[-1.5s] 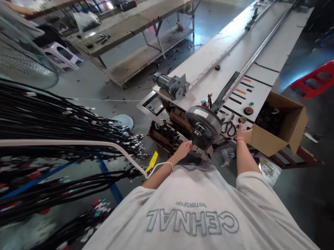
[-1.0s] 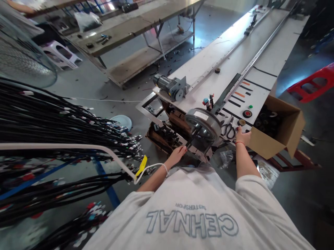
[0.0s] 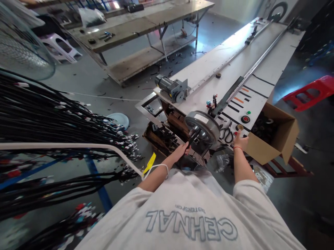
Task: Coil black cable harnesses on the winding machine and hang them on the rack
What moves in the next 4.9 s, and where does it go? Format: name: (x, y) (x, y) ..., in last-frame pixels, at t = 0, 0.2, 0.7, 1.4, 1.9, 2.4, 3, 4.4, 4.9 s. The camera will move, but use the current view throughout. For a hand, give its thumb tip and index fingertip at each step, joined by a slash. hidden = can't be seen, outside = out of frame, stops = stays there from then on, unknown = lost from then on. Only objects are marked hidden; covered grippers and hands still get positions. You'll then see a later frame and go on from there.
black cable harness: (190, 141) (183, 150) (187, 145) (191, 139) (184, 148) (191, 144) (184, 150) (188, 139) (194, 136)
left hand: (191, 141)/(189, 150) (185, 159)/(180, 160) (185, 149)/(183, 154) (192, 140)/(187, 148) (182, 157)/(179, 159) (189, 146)/(188, 151) (189, 157)/(184, 158) (187, 135)/(189, 139) (199, 136)/(194, 135)

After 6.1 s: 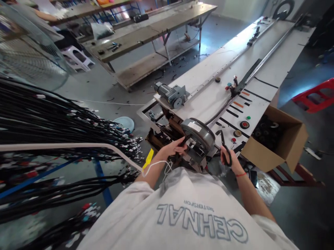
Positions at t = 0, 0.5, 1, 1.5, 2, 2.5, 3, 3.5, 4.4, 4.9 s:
black cable harness: (186, 144) (190, 148) (192, 143) (189, 145) (180, 153) (189, 145) (187, 142) (187, 143) (183, 151) (183, 155)
black scissors: (225, 151) (224, 146) (223, 142) stops
left hand: (187, 140)/(188, 147) (194, 140)/(196, 143) (194, 142)/(195, 142) (190, 146)/(188, 146) (180, 160)/(177, 163) (189, 144)/(188, 151) (185, 138)/(186, 145) (188, 144)/(188, 149) (180, 157)/(179, 161) (184, 159)/(183, 161)

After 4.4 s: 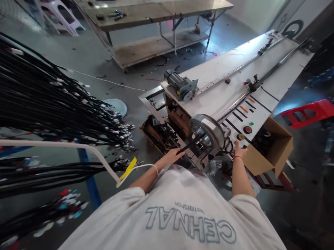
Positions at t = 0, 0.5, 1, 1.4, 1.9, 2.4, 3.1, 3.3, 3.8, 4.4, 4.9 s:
black cable harness: (187, 147) (186, 151) (189, 145) (184, 150) (180, 151) (189, 146) (181, 151) (180, 152) (189, 146) (184, 150) (187, 147)
left hand: (185, 152)/(182, 156) (188, 155)/(185, 157) (191, 150)/(190, 151) (181, 155)/(179, 155) (178, 156)/(175, 160) (190, 149)/(188, 151) (175, 161)/(171, 164) (179, 158)/(175, 162) (191, 150)/(188, 153) (182, 157)/(180, 158) (191, 149)/(189, 150)

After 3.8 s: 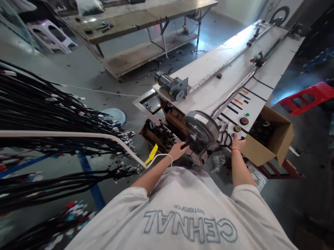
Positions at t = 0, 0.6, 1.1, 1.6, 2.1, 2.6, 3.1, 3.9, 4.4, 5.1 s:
black cable harness: (186, 144) (182, 148) (185, 145) (183, 150) (178, 152) (187, 144) (183, 143) (186, 147) (183, 149) (180, 151)
left hand: (189, 147)/(187, 150) (181, 155)/(180, 156) (189, 146)/(187, 148) (182, 157)/(178, 159) (176, 160)/(172, 164) (187, 147)/(185, 153) (183, 144)/(182, 147) (185, 150)/(188, 151) (182, 150)/(184, 156) (179, 151)/(179, 160)

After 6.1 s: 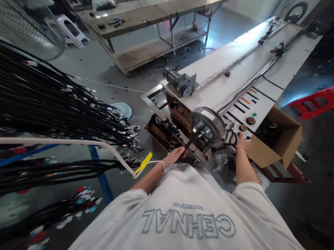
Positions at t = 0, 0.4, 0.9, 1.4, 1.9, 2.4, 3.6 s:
black cable harness: (188, 144) (194, 138) (193, 140) (188, 144) (192, 138) (189, 144) (194, 139)
left hand: (187, 147)/(187, 153) (195, 136)/(193, 145) (195, 141)/(195, 145) (187, 153)/(184, 155) (192, 141)/(190, 146) (189, 141)/(188, 150) (196, 132)/(195, 135)
right hand: (241, 132)/(246, 139) (241, 132)/(246, 139) (241, 132)/(246, 139) (240, 132)/(246, 139) (241, 133)/(246, 139) (241, 133)/(246, 139) (197, 101)/(201, 108)

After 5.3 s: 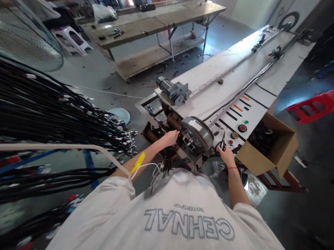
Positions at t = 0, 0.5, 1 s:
black cable harness: (177, 141) (182, 147) (181, 153)
left hand: (180, 133)/(179, 137) (183, 146)/(177, 154) (175, 160)/(183, 157)
right hand: (219, 146)/(221, 150) (185, 135)/(184, 138) (184, 143)/(184, 145)

